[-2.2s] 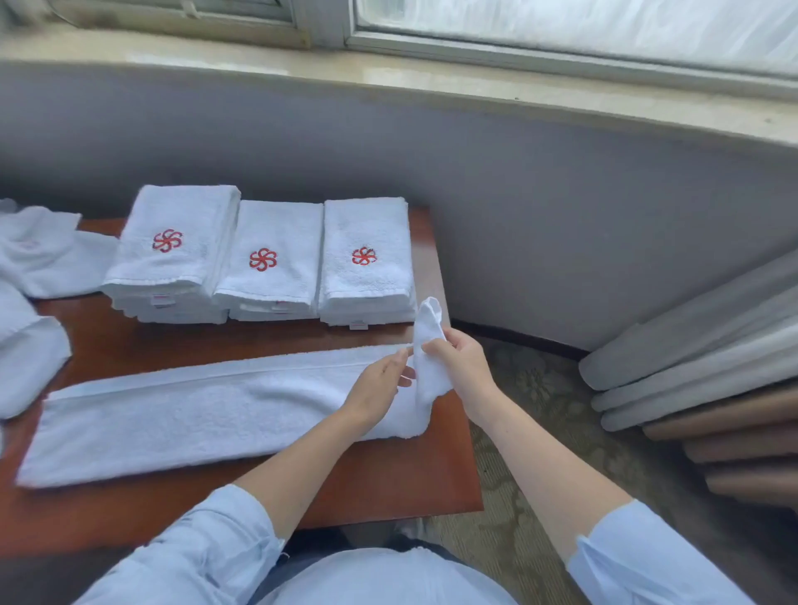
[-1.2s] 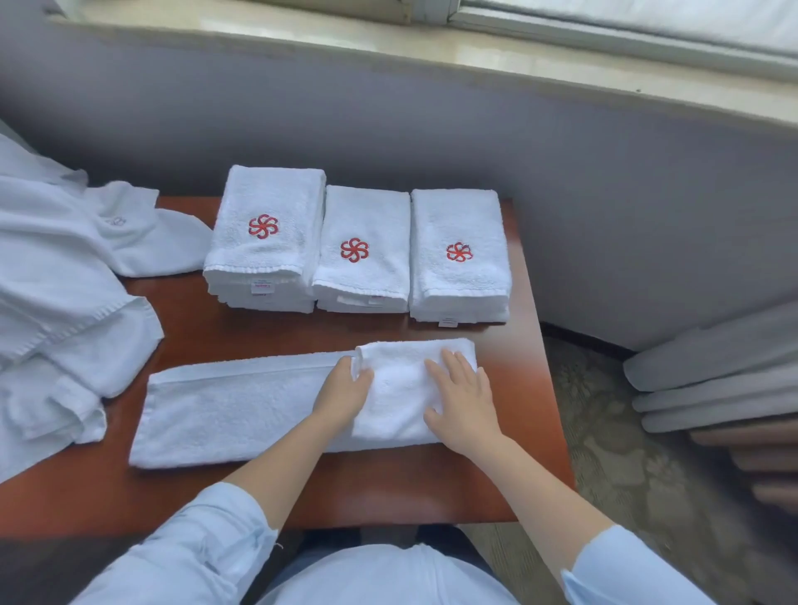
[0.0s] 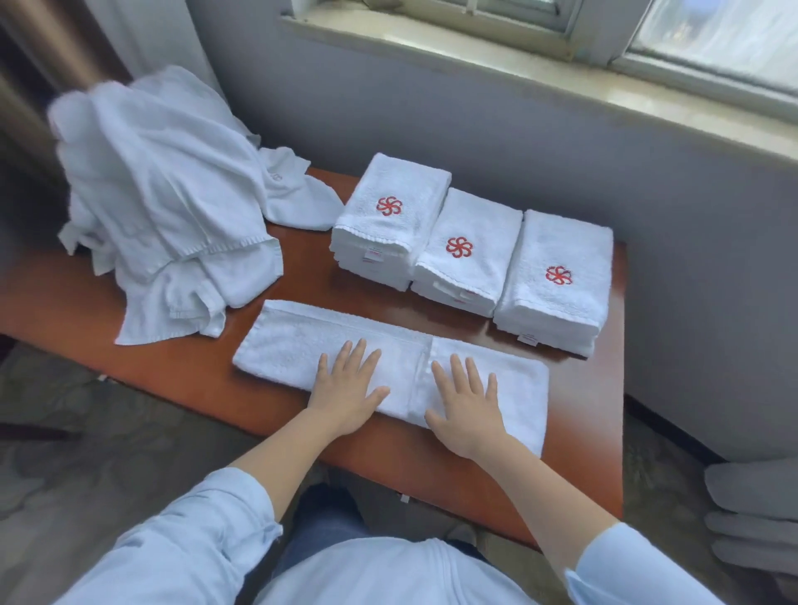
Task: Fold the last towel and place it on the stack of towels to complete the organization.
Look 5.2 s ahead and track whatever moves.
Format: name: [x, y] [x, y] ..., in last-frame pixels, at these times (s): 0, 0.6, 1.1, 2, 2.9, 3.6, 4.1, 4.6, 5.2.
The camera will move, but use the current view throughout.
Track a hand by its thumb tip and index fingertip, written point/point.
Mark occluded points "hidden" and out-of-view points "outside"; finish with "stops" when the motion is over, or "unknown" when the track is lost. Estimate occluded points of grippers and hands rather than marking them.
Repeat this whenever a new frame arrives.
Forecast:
white towel with red flower logo: [393, 372] [378, 365] [364, 357] [419, 374] [485, 391] [462, 409] [439, 426] [438, 431] [442, 421]
left hand: [384, 383]/[376, 345] [263, 333]/[257, 297] [271, 319]/[272, 314] [432, 326]/[438, 325] [506, 421]/[501, 365] [447, 458]/[481, 392] [389, 438]/[395, 402] [388, 449]/[406, 418] [397, 465]/[437, 374]
right hand: [429, 407]/[435, 359] [298, 364]/[308, 332] [294, 367]/[308, 333] [455, 366]/[451, 353] [533, 407]/[518, 360] [499, 466]/[513, 406] [451, 489]/[468, 493] [469, 498]/[477, 513] [444, 489]/[480, 402]

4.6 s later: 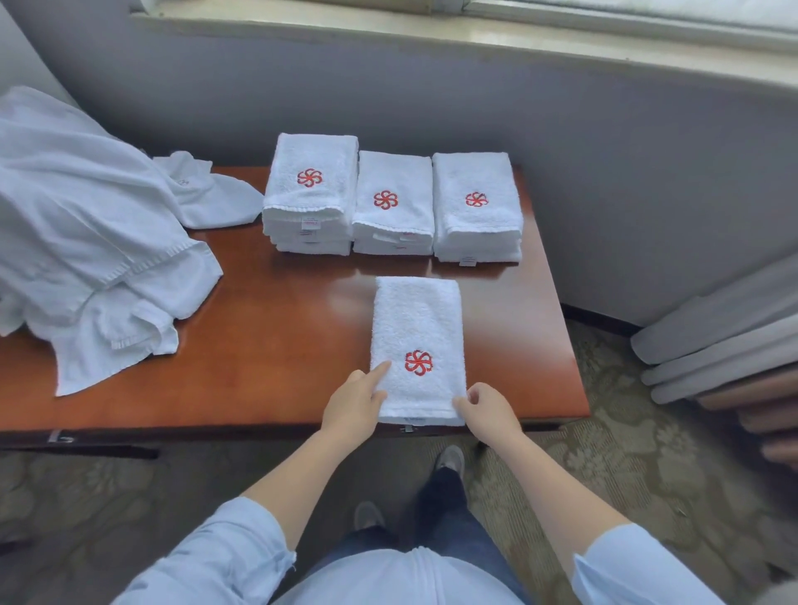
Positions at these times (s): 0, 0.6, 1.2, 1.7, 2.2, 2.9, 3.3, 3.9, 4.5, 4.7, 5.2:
white towel with red flower logo: [418, 349] [417, 356] [415, 354] [413, 378] [414, 352] [403, 192] [395, 206] [397, 201] [410, 177] stops
left hand: [379, 387]/[386, 357] [392, 398]/[400, 310] [398, 386]/[394, 310] [369, 401]/[387, 349] [363, 386]/[380, 318] [363, 192]/[373, 137] [363, 199]/[369, 157] [360, 191]/[366, 162] [232, 199]/[225, 177] [123, 206]/[119, 181] outside
right hand: [460, 399]/[470, 407] [438, 401]/[444, 322] [436, 366]/[448, 322] [447, 410]/[446, 353] [438, 391]/[440, 321] [429, 202]/[429, 140] [418, 203]/[416, 164] [422, 202]/[422, 171] [273, 187]/[257, 160] [177, 193]/[160, 165] [9, 167]/outside

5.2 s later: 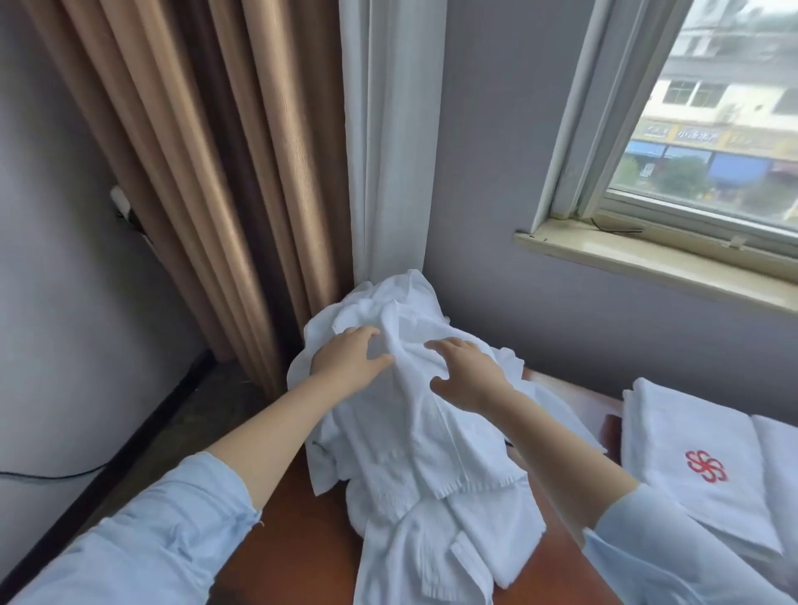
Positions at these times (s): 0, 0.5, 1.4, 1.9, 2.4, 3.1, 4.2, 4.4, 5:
white towel with red flower logo: [430, 418] [438, 408] [497, 496] outside outside outside outside outside outside
left hand: [391, 352]/[375, 327] [393, 327]/[392, 328] [471, 416]/[459, 432] outside outside outside outside outside outside
right hand: [436, 377]/[426, 339] [438, 334]/[429, 296] [527, 537]/[554, 548] outside outside outside outside outside outside

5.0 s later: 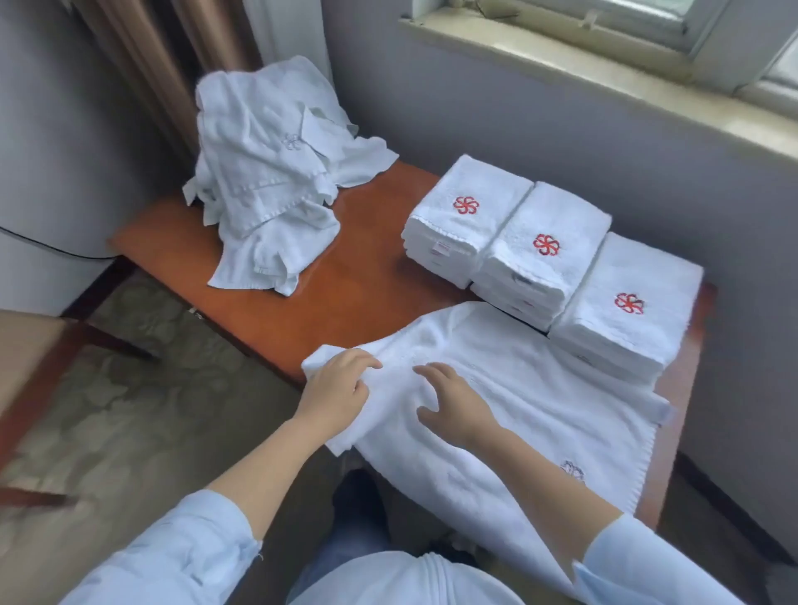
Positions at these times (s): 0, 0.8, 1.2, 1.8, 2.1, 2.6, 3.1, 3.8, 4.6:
white towel with red flower logo: [493, 418] [460, 391] [414, 370] [394, 341] [388, 333] [348, 325] [373, 326] [400, 346] [433, 362]
left hand: [356, 383]/[380, 365] [314, 336]/[339, 345] [328, 306]/[333, 318] [349, 286]/[349, 269] [334, 270]/[324, 277] [289, 218]/[295, 200] [431, 369]/[453, 349] [495, 437]/[524, 390] [552, 411]/[573, 358]
right hand: [422, 407]/[415, 366] [371, 324]/[367, 326] [385, 242]/[375, 244] [385, 209]/[380, 216] [383, 201]/[382, 207] [359, 231]/[359, 208] [463, 384]/[478, 366] [501, 453]/[543, 410] [642, 406]/[646, 386]

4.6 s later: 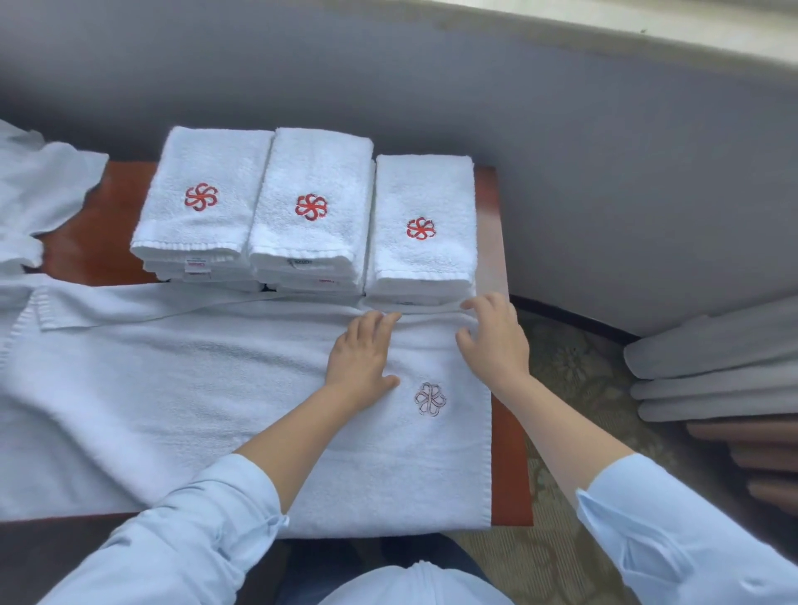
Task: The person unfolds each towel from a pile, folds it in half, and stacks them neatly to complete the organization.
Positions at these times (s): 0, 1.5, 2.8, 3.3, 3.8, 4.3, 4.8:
white towel with red flower logo: [249, 405] [239, 440] [239, 425] [279, 414] [294, 426] [258, 411] [228, 405]
left hand: [400, 373]/[394, 311] [335, 359]/[343, 353] [372, 452]/[387, 392] [410, 404]/[414, 346] [291, 415]/[285, 362] [104, 385]/[103, 348] [67, 344]/[89, 335]
right hand: [468, 326]/[465, 304] [478, 366]/[470, 364] [415, 475]/[417, 399] [462, 419]/[441, 346] [353, 408]/[338, 363] [170, 375]/[160, 349] [133, 349]/[128, 326]

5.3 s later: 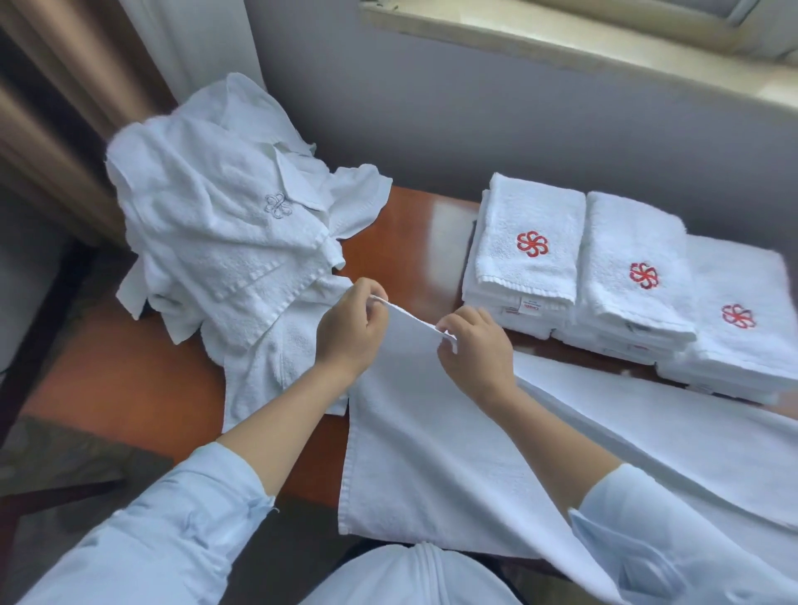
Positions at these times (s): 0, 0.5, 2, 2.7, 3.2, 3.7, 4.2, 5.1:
white towel with red flower logo: [549, 455] [566, 474] [558, 463] [547, 458] [607, 469] [609, 469] [604, 470] [600, 491]
left hand: [373, 301]/[382, 303] [360, 405]/[355, 422] [470, 413]/[483, 398] [677, 487]/[691, 462] [693, 472]/[696, 455] [737, 487]/[734, 466] [722, 529]/[739, 477] outside
right hand: [452, 346]/[442, 336] [441, 452]/[427, 444] [530, 440]/[527, 398] [758, 531]/[748, 495] outside outside/[796, 485] outside/[779, 489] outside

